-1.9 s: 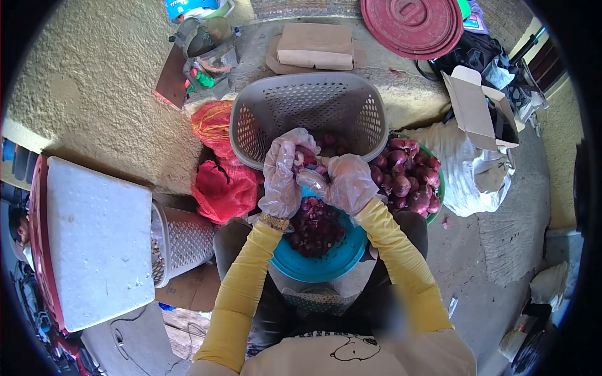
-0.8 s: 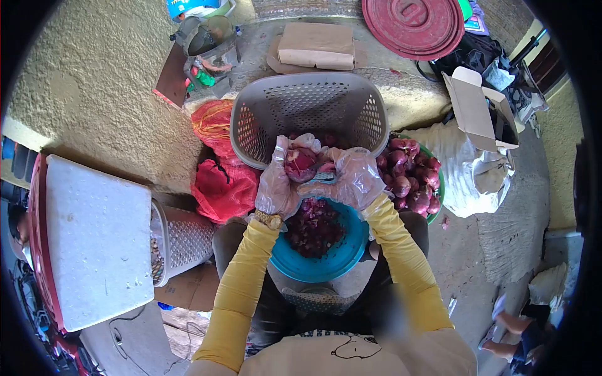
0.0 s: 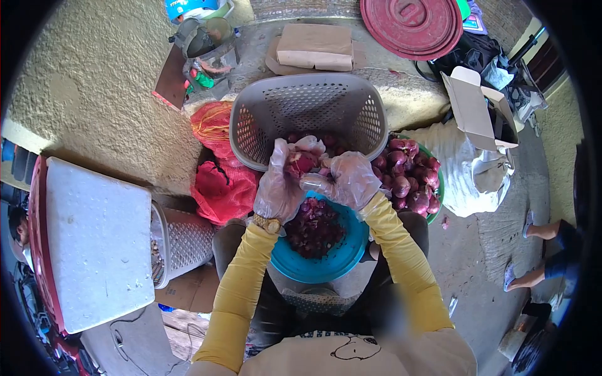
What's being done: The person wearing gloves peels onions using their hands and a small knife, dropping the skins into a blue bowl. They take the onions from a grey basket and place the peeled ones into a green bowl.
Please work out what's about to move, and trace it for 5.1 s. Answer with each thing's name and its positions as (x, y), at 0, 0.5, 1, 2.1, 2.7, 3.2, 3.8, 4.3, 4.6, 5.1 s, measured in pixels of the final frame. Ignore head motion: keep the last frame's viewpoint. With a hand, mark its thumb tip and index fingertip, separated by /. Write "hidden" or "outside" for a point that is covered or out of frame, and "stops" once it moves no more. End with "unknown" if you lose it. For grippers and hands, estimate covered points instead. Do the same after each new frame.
red onion: (301, 164) (298, 167) (292, 166) (303, 163) (283, 163) (278, 167) (278, 174) (284, 172) (294, 169) (295, 167)
small knife with pink handle: (326, 172) (329, 183) (327, 190) (326, 172) (334, 189) (330, 194) (321, 185) (314, 177) (314, 168) (316, 167)
left hand: (286, 145)/(308, 141) (285, 149)/(302, 145) (279, 145)/(294, 147) (282, 145)/(305, 148) (258, 144)/(288, 143) (271, 159)/(283, 147) (267, 158)/(286, 153) (286, 166)/(291, 152) (292, 181)/(296, 149) (288, 149)/(304, 159)
right hand: (305, 187)/(321, 163) (303, 199)/(321, 176) (303, 212)/(321, 190) (307, 187)/(327, 167) (307, 214)/(322, 195) (308, 224)/(324, 202) (303, 211)/(319, 196) (299, 206)/(313, 178) (298, 194)/(317, 166) (301, 187)/(318, 166)

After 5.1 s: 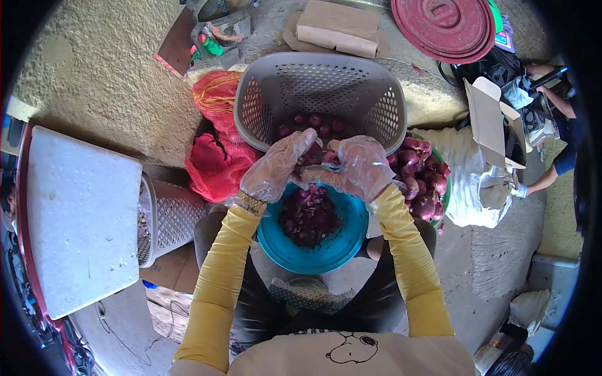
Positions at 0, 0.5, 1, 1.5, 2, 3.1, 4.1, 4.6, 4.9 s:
red onion: (309, 155) (305, 160) (297, 169) (285, 156) (282, 161) (285, 164) (298, 170) (296, 175) (296, 175)
small knife with pink handle: (332, 158) (330, 169) (336, 185) (333, 195) (331, 187) (342, 185) (327, 177) (336, 188) (336, 191)
left hand: (304, 133)/(319, 147) (301, 154)/(308, 147) (293, 151)/(300, 151) (270, 129)/(295, 137) (277, 139)/(292, 138) (276, 140)/(293, 144) (292, 149)/(303, 152) (295, 161)/(301, 157) (298, 155)/(304, 156)
right hand: (312, 178)/(334, 156) (306, 183)/(327, 166) (303, 214)/(327, 197) (301, 227)/(322, 211) (301, 221)/(320, 200) (311, 211)/(331, 195) (304, 199)/(322, 171) (301, 209)/(325, 195) (305, 217)/(328, 199)

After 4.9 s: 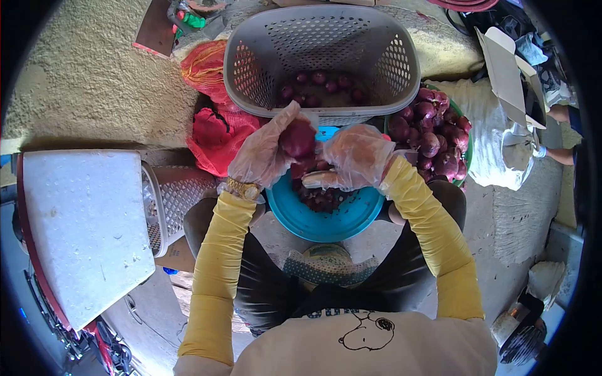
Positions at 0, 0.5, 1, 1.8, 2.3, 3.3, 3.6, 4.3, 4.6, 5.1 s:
red onion: (297, 138) (302, 138) (289, 127) (288, 121) (285, 114) (291, 116) (298, 121) (300, 124) (299, 125) (298, 119)
small knife with pink handle: (346, 153) (350, 161) (351, 168) (356, 170) (351, 156) (335, 117) (333, 117) (345, 120) stops
left hand: (296, 116)/(305, 116) (301, 119)/(306, 120) (273, 101)/(299, 111) (270, 98)/(299, 108) (263, 99)/(283, 99) (273, 91)/(299, 100) (287, 97)/(301, 105) (287, 97)/(303, 104) (284, 98)/(301, 104) (277, 96)/(305, 99)
right hand: (312, 186)/(338, 163) (315, 198)/(338, 173) (317, 215)/(335, 192) (319, 197)/(338, 183) (333, 168)/(335, 163) (317, 141)/(329, 114) (309, 150)/(333, 116) (314, 146)/(331, 116) (312, 146)/(331, 117) (309, 143)/(336, 119)

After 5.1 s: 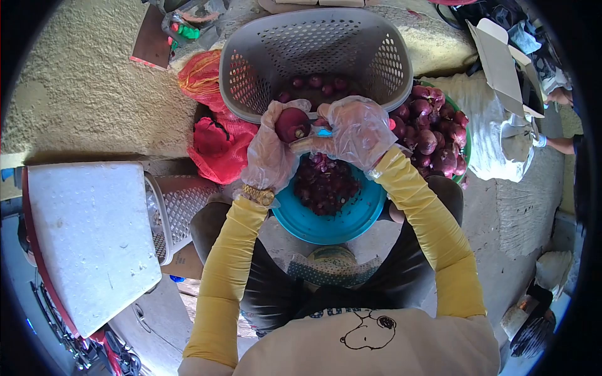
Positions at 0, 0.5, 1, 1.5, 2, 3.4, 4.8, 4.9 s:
red onion: (292, 125) (291, 121) (291, 122) (290, 122) (293, 123) (301, 117) (298, 109) (298, 110)
small knife with pink handle: (337, 123) (337, 122) (343, 123) (340, 124) (342, 122) (347, 116) stops
left hand: (270, 103)/(298, 105) (264, 104)/(292, 98) (273, 103)/(295, 95) (273, 106)/(285, 96) (278, 102)/(298, 95) (281, 103)/(291, 101) (270, 96)/(296, 85) (272, 96)/(298, 88)
right hand: (303, 148)/(329, 122) (299, 150)/(325, 119) (308, 141)/(326, 119) (305, 141)/(325, 123) (311, 138)/(327, 118) (300, 144)/(337, 116) (301, 136)/(327, 107) (300, 137)/(322, 106)

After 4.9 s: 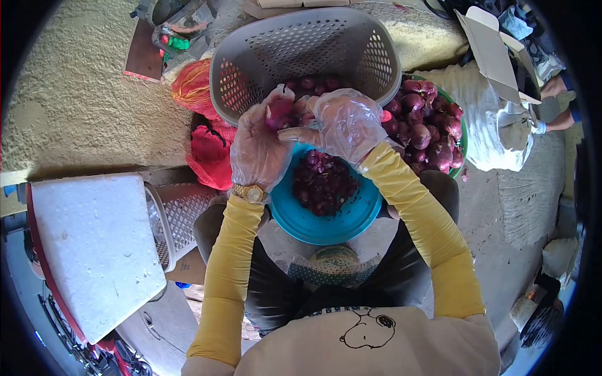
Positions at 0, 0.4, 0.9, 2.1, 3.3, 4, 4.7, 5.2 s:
red onion: (281, 115) (275, 118) (280, 115) (275, 118) (283, 116) (286, 126) (272, 115) (280, 114)
small knife with pink handle: (333, 117) (328, 122) (332, 117) (320, 121) (316, 119) (328, 128) (334, 139) (327, 101)
left hand: (256, 104)/(281, 93) (250, 106)/(269, 95) (254, 101)/(274, 94) (249, 108)/(276, 95) (252, 103)/(280, 94) (257, 102)/(287, 103) (242, 101)/(272, 98) (265, 103)/(275, 91)
right hand: (286, 141)/(307, 109) (284, 142)/(309, 119) (290, 136)/(314, 114) (279, 143)/(302, 117) (286, 144)/(304, 108) (296, 158)/(316, 135) (304, 179)/(327, 151) (299, 116)/(320, 107)

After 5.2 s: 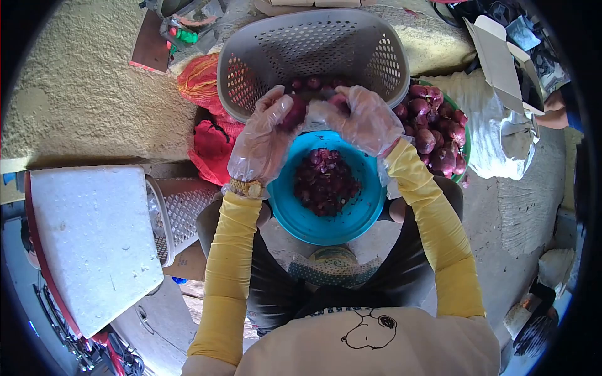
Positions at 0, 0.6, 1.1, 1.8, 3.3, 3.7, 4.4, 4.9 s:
small knife with pink handle: (339, 102) (345, 121) (343, 129) (340, 131) (342, 112) (340, 101) (330, 111) (334, 145)
left hand: (277, 100)/(286, 89) (318, 124)/(302, 89) (313, 121)/(293, 87) (316, 124)/(295, 82) (299, 132)/(300, 91) (256, 88)/(289, 85) (288, 101)/(307, 105) (263, 95)/(284, 94)
right hand: (310, 115)/(330, 107) (318, 91)/(320, 108) (320, 86)/(319, 113) (325, 81)/(324, 117) (317, 142)/(331, 107) (318, 120)/(336, 96) (311, 131)/(327, 106) (321, 172)/(336, 146)

